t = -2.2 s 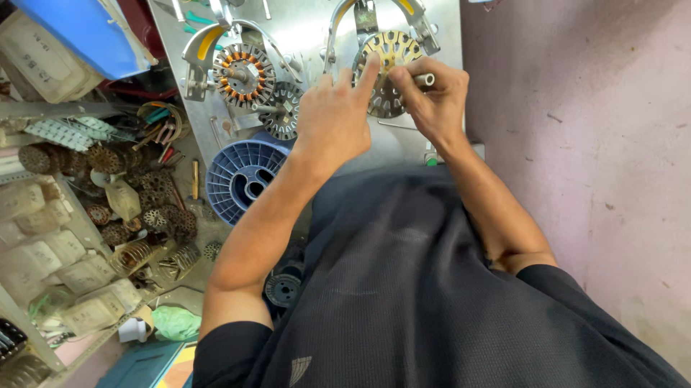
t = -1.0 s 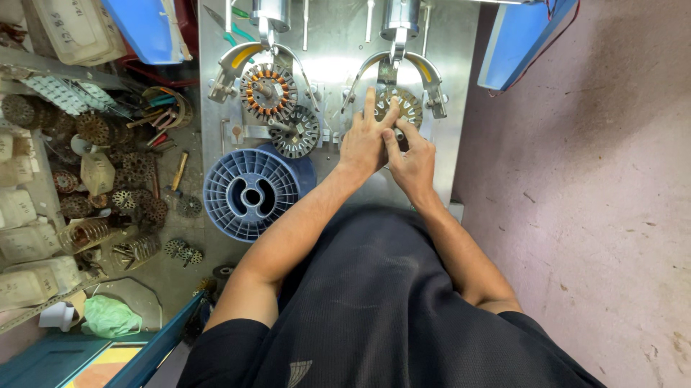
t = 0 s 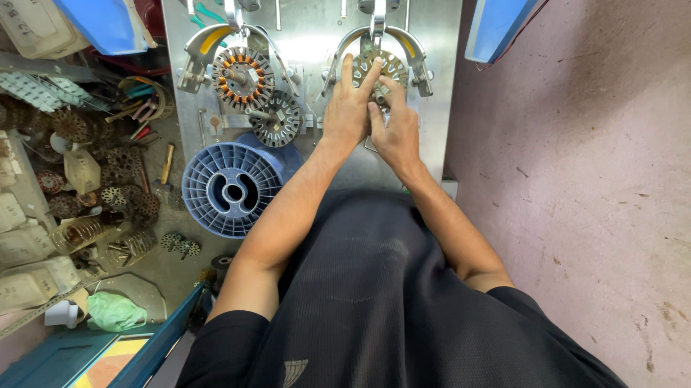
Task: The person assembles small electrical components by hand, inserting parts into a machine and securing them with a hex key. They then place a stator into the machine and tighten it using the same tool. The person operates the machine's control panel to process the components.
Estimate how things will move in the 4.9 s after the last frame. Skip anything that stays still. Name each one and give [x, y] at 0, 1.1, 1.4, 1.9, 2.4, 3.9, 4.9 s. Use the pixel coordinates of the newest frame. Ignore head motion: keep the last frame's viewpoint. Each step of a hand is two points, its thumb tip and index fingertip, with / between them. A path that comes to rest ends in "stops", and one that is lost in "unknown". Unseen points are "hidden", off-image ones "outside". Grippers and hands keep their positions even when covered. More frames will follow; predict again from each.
L-shaped metal hex key: [370, 149] [370, 149] [370, 149] [368, 157] [382, 142] [400, 118] [411, 117]
left hand: [372, 104]/[381, 59] [384, 107]/[353, 47] [387, 116]/[351, 45] [375, 115]/[345, 77] [382, 125]/[390, 125] [380, 100]/[379, 92] [404, 108]/[368, 49]
right hand: [372, 103]/[382, 79] [386, 102]/[399, 74] [391, 122]/[400, 108] [372, 156]/[375, 151] [383, 153]/[388, 140] [398, 134]/[401, 126] [412, 124]/[414, 114]

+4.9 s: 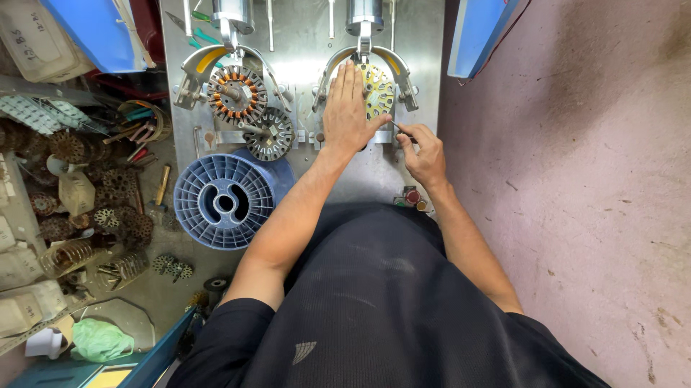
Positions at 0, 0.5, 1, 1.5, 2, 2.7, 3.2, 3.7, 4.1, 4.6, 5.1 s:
L-shaped metal hex key: [397, 127] [397, 121] [399, 117] [395, 123] [377, 139] [376, 140] [376, 138] [375, 141] [377, 137] [371, 154] [368, 163]
left hand: [390, 120]/[355, 68] [391, 116]/[356, 66] [392, 115]/[357, 65] [374, 128]/[347, 100] [363, 115]/[364, 113] [360, 112]/[365, 112] [360, 112]/[363, 111] [360, 114]/[363, 112] [363, 119]/[366, 115] [362, 132]/[324, 107] [389, 118]/[353, 70]
right hand: [399, 135]/[400, 125] [405, 125]/[403, 123] [411, 113]/[408, 120] [407, 133]/[409, 136] [383, 140]/[379, 150] [379, 137]/[377, 148] [378, 136]/[382, 142] [378, 136]/[376, 149] [381, 138]/[384, 143] [380, 160]/[386, 161] [375, 168]/[386, 160]

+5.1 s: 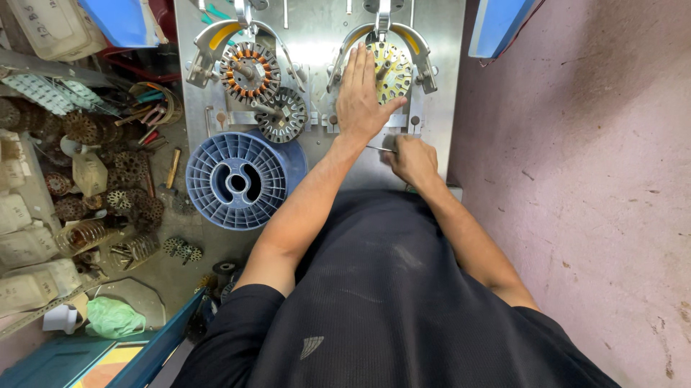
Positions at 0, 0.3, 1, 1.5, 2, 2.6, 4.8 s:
left hand: [403, 102]/[368, 50] [402, 103]/[367, 53] [344, 19]/[334, 6] [353, 117]/[356, 107] [356, 119]/[359, 118] [354, 117]/[358, 116] [359, 75]/[363, 78]
right hand: [386, 154]/[397, 146] [378, 106]/[388, 100] [414, 186]/[418, 172] [410, 190]/[421, 173] [418, 185]/[426, 180] [430, 118]/[448, 105] unknown

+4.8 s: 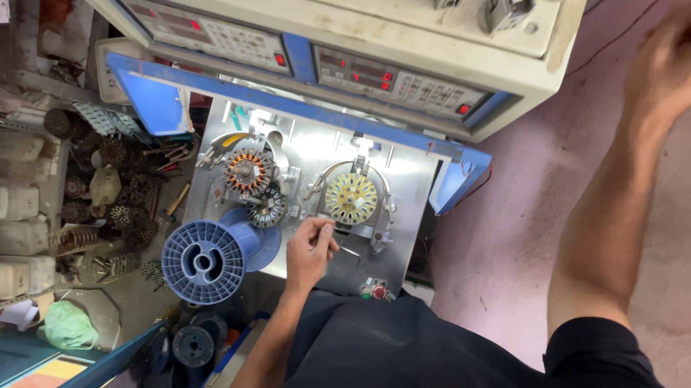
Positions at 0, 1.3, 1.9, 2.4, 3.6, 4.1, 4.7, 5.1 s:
yellowish unwound stator with shaft: [351, 198] [351, 198] [351, 198] [351, 198] [374, 195] [381, 193] stops
left hand: [328, 226]/[333, 225] [316, 267]/[323, 265] [322, 271]/[328, 270] [321, 270]/[328, 269] [373, 227]/[335, 188] stops

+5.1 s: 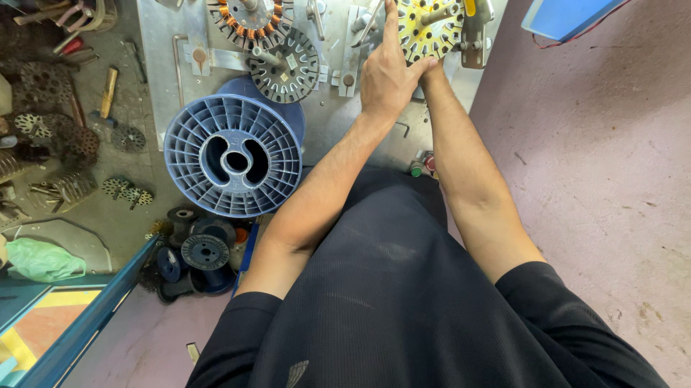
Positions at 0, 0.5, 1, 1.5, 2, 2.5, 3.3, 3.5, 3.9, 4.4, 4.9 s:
L-shaped metal hex key: [402, 125] [402, 125] [402, 125] [402, 125] [402, 125] [402, 125] [402, 125] [402, 126] [422, 87] [435, 85] [448, 71]
left hand: [433, 62]/[385, 0] [442, 65]/[393, 8] [403, 108]/[409, 104] [403, 132]/[408, 135] [408, 136]/[412, 141] [419, 112]/[421, 117] [401, 85]/[406, 90] [396, 95]/[397, 96] [407, 76]/[396, 67] [413, 54]/[408, 42] [412, 47]/[408, 39]
right hand: [406, 23]/[412, 12] [410, 60]/[421, 46] [422, 176]/[429, 167] [418, 168]/[436, 161] [421, 174]/[444, 160] [427, 162]/[434, 165] [420, 142]/[430, 135] [407, 134]/[416, 126] [424, 111]/[427, 112] [423, 104]/[437, 86] [437, 91]/[453, 72]

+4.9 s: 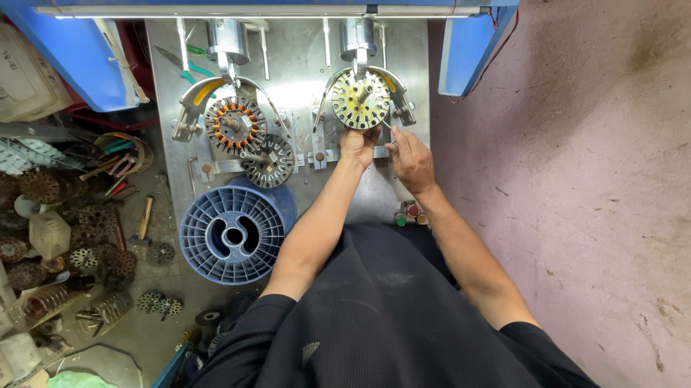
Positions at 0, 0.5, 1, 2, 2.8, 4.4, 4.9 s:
L-shaped metal hex key: [388, 126] [390, 125] [393, 130] [388, 189] [380, 188] stops
left hand: [368, 118]/[364, 112] [369, 116]/[365, 110] [370, 117]/[365, 109] [374, 175]/[371, 165] [359, 166]/[367, 160] [364, 137]/[370, 132] [364, 138]/[370, 132]
right hand: [388, 143]/[394, 126] [390, 134]/[396, 138] [400, 124]/[392, 144] [399, 201]/[400, 211] unknown

